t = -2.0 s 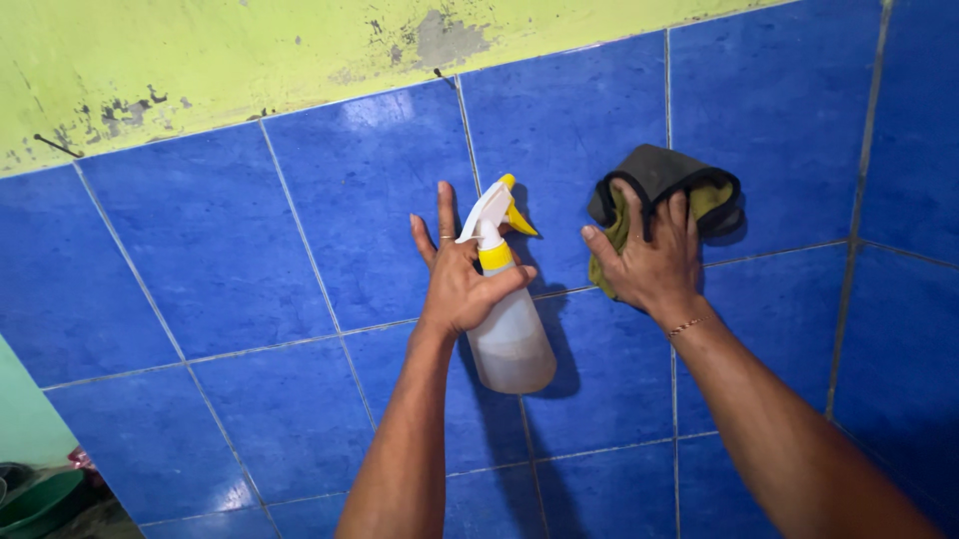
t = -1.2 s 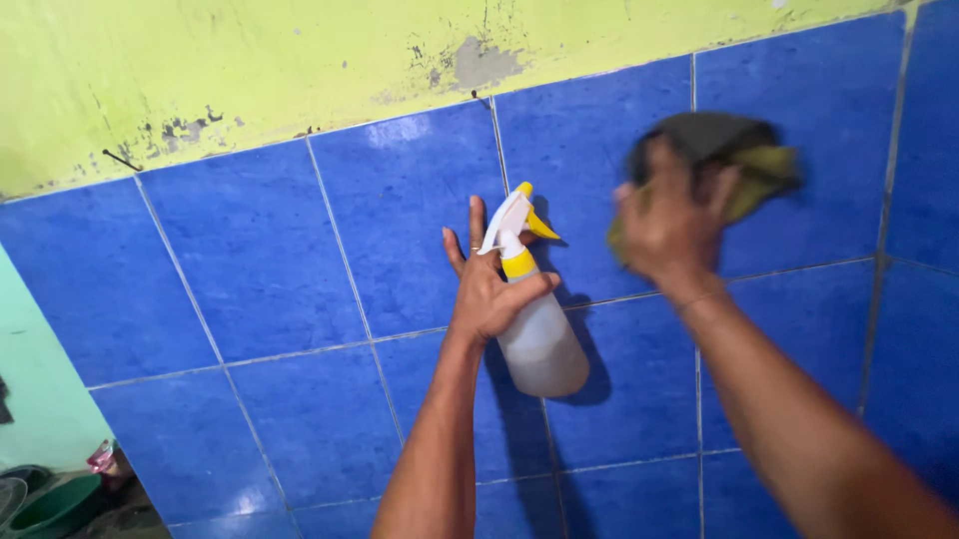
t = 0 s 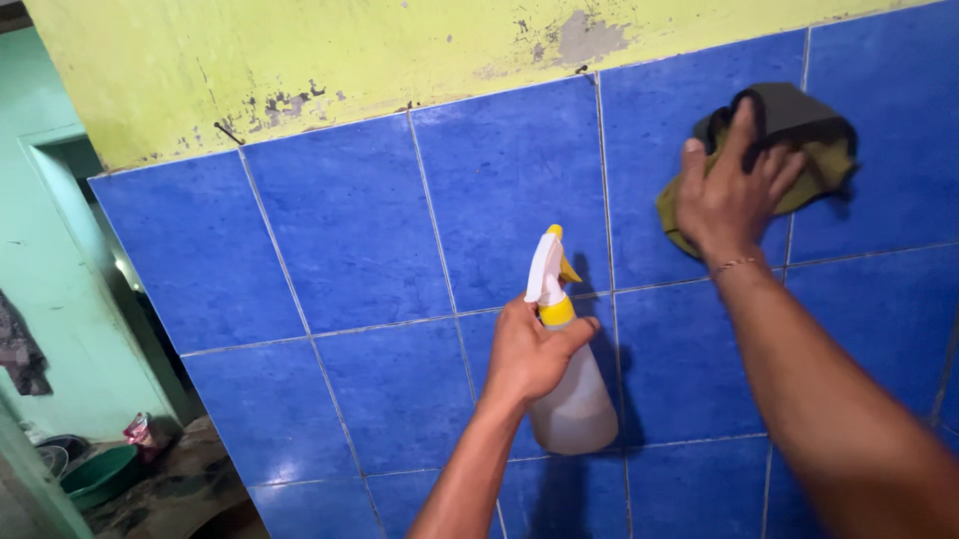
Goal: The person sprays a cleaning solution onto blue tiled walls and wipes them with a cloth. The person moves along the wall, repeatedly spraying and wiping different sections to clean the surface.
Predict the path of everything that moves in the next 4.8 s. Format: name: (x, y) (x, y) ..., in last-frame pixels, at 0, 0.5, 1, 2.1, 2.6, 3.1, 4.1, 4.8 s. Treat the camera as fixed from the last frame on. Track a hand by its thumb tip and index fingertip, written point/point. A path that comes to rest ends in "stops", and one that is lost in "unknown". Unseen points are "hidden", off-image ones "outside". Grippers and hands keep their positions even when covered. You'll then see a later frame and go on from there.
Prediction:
white spray bottle with yellow nozzle: (566, 364) (570, 404) (639, 419) (648, 403) (593, 418) (578, 439) (485, 454) (505, 438)
gray and olive-green cloth: (764, 157) (572, 202) (785, 129) (780, 140) (620, 188) (591, 216) (515, 198) (617, 177)
left hand: (591, 324)/(572, 313) (588, 355)/(573, 313) (676, 358)/(638, 315) (670, 326)/(646, 300) (605, 330)/(583, 316) (591, 345)/(580, 330) (496, 371)/(494, 346) (504, 348)/(497, 333)
right hand: (688, 150)/(742, 103) (528, 256)/(549, 215) (696, 130)/(752, 77) (696, 148)/(736, 99) (557, 219)/(585, 174) (528, 252)/(562, 201) (451, 233)/(486, 182) (541, 203)/(583, 149)

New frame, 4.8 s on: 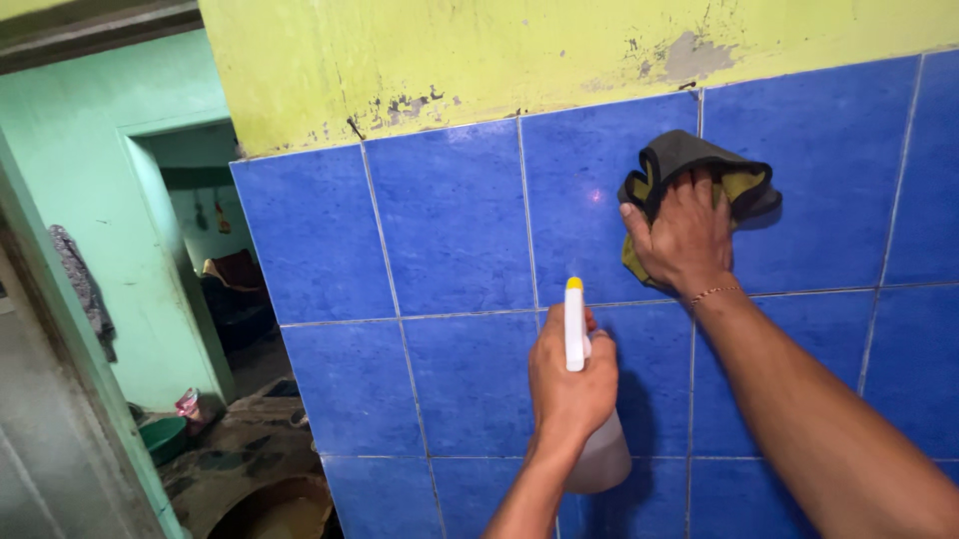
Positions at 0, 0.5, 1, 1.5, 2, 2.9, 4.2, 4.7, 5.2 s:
white spray bottle with yellow nozzle: (592, 412) (507, 459) (413, 485) (403, 481) (425, 465) (455, 471) (499, 466) (387, 462) (392, 451)
gray and olive-green cloth: (695, 187) (676, 192) (597, 198) (435, 258) (572, 190) (577, 241) (653, 228) (444, 252) (584, 206)
left hand: (594, 331)/(586, 318) (492, 378)/(485, 356) (410, 401)/(411, 381) (409, 417)/(410, 391) (433, 402)/(439, 378) (469, 399)/(472, 373) (512, 387)/(508, 368) (398, 383)/(398, 360) (409, 376)/(417, 355)
right hand: (622, 208)/(663, 161) (605, 210)/(655, 174) (528, 219)/(573, 180) (394, 298)/(405, 261) (512, 205)/(552, 164) (521, 261)/(554, 231) (591, 229)/(634, 201) (394, 283)/(428, 242) (529, 202)/(577, 164)

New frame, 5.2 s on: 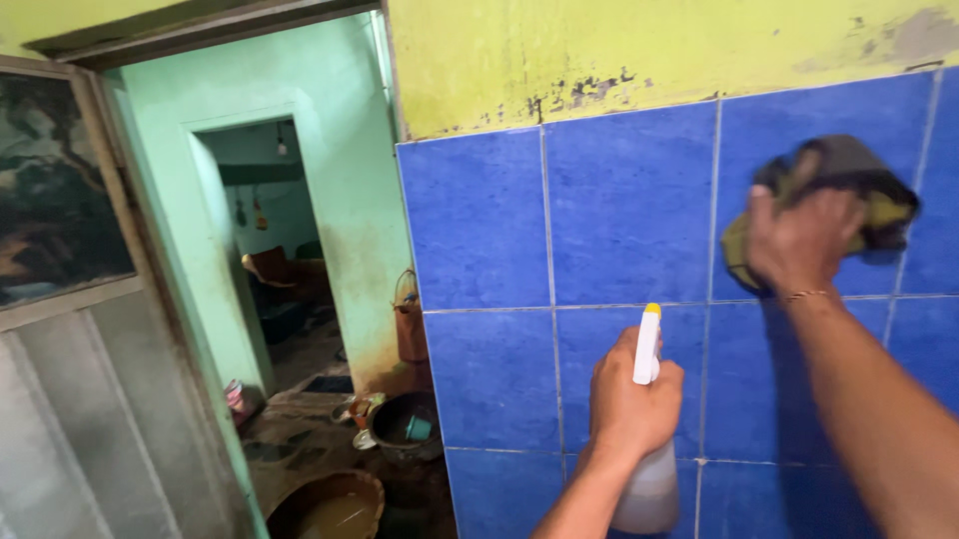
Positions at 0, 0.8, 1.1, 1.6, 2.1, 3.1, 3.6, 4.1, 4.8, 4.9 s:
white spray bottle with yellow nozzle: (644, 440) (607, 428) (639, 434) (658, 446) (625, 440) (597, 430) (640, 429) (579, 435) (512, 433) (508, 434)
gray and olive-green cloth: (821, 198) (590, 239) (737, 191) (740, 186) (643, 209) (557, 209) (779, 152) (622, 160) (505, 164) (502, 155)
left hand: (663, 363)/(657, 343) (621, 352)/(615, 331) (654, 360)/(649, 339) (672, 366)/(668, 345) (637, 363)/(631, 341) (608, 359)/(605, 344) (654, 358)/(653, 340) (586, 367)/(588, 354) (517, 369)/(519, 353) (513, 371)/(514, 358)
right hand: (750, 193)/(811, 154) (542, 269)/(561, 230) (670, 204)/(710, 169) (667, 203)/(693, 167) (592, 239)/(608, 213) (516, 247)/(533, 218) (704, 155)/(758, 125) (559, 184)/(584, 142) (460, 203)/(475, 174) (447, 187)/(472, 164)

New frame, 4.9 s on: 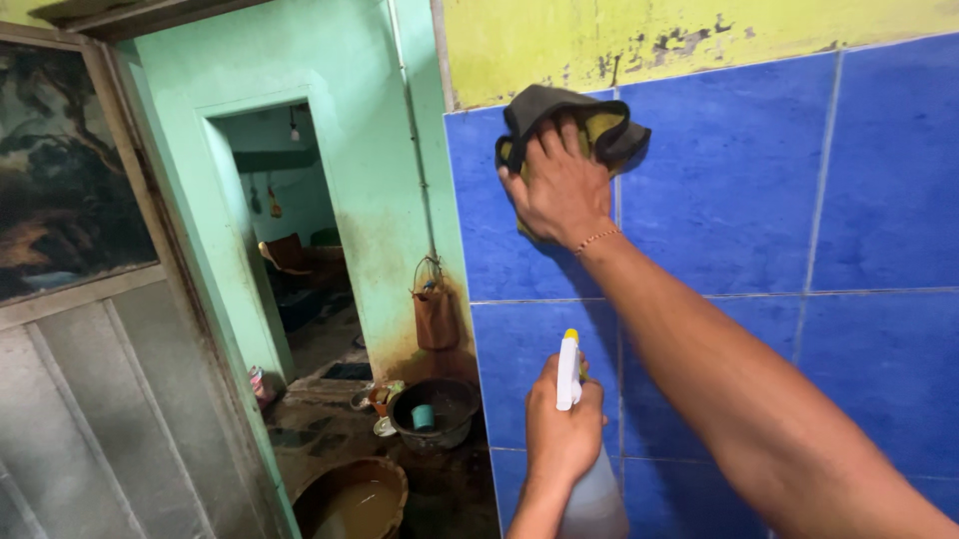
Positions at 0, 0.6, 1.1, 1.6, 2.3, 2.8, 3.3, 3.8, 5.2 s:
white spray bottle with yellow nozzle: (586, 454) (552, 461) (554, 464) (603, 476) (809, 504) (845, 513) (756, 507) (724, 520) outside
gray and olive-green cloth: (568, 138) (514, 151) (497, 156) (548, 163) (937, 144) (948, 197) (738, 257) (886, 258) (923, 350)
left hand: (589, 383)/(588, 367) (556, 393)/(555, 378) (562, 400)/(561, 386) (611, 407)/(610, 394) (822, 431)/(817, 413) (855, 435)/(842, 414) (760, 428)/(751, 408) (744, 476)/(740, 454) (798, 526)/(788, 495)
right hand: (505, 175)/(532, 148) (459, 192)/(480, 163) (449, 196)/(462, 163) (496, 201)/(510, 167) (838, 152)/(908, 113) (850, 198)/(926, 152) (680, 285)/(696, 261) (804, 258)/(854, 262) (830, 334)/(900, 302)

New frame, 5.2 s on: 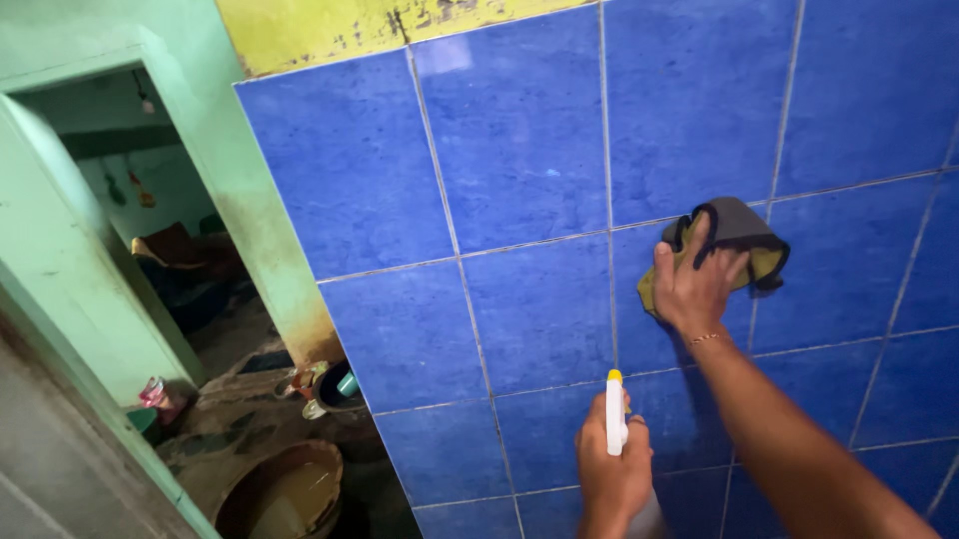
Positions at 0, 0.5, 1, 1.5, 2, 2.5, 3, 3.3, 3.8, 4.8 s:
white spray bottle with yellow nozzle: (622, 449) (630, 446) (642, 443) (670, 439) (726, 436) (715, 434) (742, 434) (692, 447) (571, 474) (573, 472)
gray and olive-green cloth: (719, 250) (687, 268) (695, 272) (678, 274) (850, 257) (655, 279) (813, 256) (758, 254) (564, 286) (585, 273)
left hand: (633, 417)/(627, 394) (644, 419)/(637, 396) (657, 415)/(648, 391) (684, 413)/(676, 390) (745, 412)/(732, 385) (729, 406)/(710, 375) (756, 409)/(743, 387) (703, 421)/(691, 397) (582, 451)/(573, 425) (586, 448)/(580, 425)
right hand: (655, 249)/(703, 212) (627, 266)/(675, 243) (635, 267)/(677, 231) (621, 299)/(647, 280) (807, 224)/(869, 208) (611, 308)/(624, 279) (756, 243)/(809, 213) (699, 249)/(744, 220) (509, 312)/(524, 272) (526, 289)/(553, 252)

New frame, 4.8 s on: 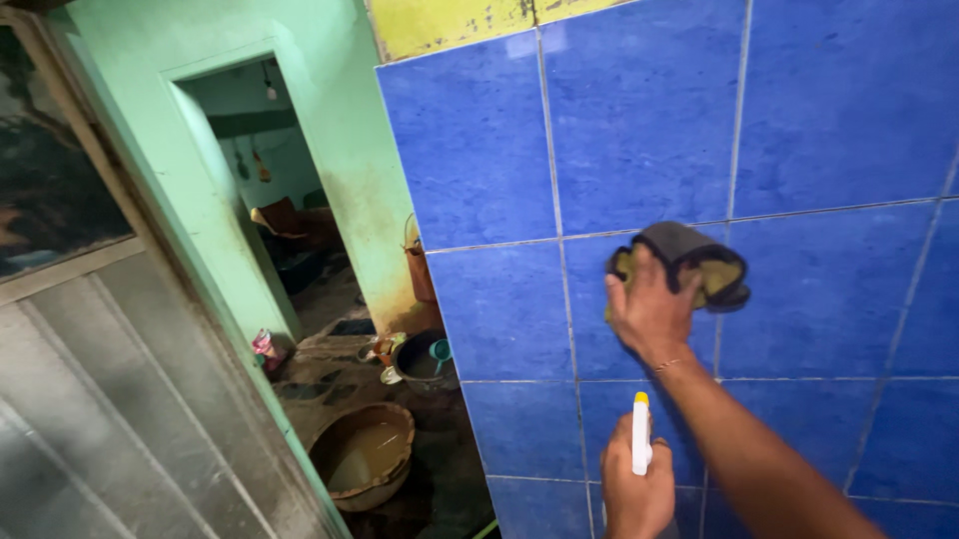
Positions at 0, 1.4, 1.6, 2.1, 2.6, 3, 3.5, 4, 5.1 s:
white spray bottle with yellow nozzle: (638, 463) (615, 467) (594, 469) (594, 464) (538, 458) (524, 455) (528, 460) (520, 469) (523, 476)
gray and olive-green cloth: (676, 269) (627, 274) (576, 296) (584, 232) (538, 294) (515, 281) (520, 306) (504, 338) (649, 328)
left hand: (656, 442)/(652, 419) (630, 446)/(620, 416) (606, 449)/(599, 421) (602, 443)/(598, 421) (546, 437)/(543, 417) (531, 437)/(525, 410) (535, 445)/(534, 421) (530, 455)/(524, 432) (537, 459)/(535, 441)
right hand: (611, 280)/(643, 246) (568, 291)/(591, 256) (531, 327)/(537, 292) (529, 259)/(541, 219) (503, 325)/(513, 296) (474, 310)/(489, 283) (493, 337)/(506, 323) (478, 372)/(485, 351) (604, 341)/(630, 319)

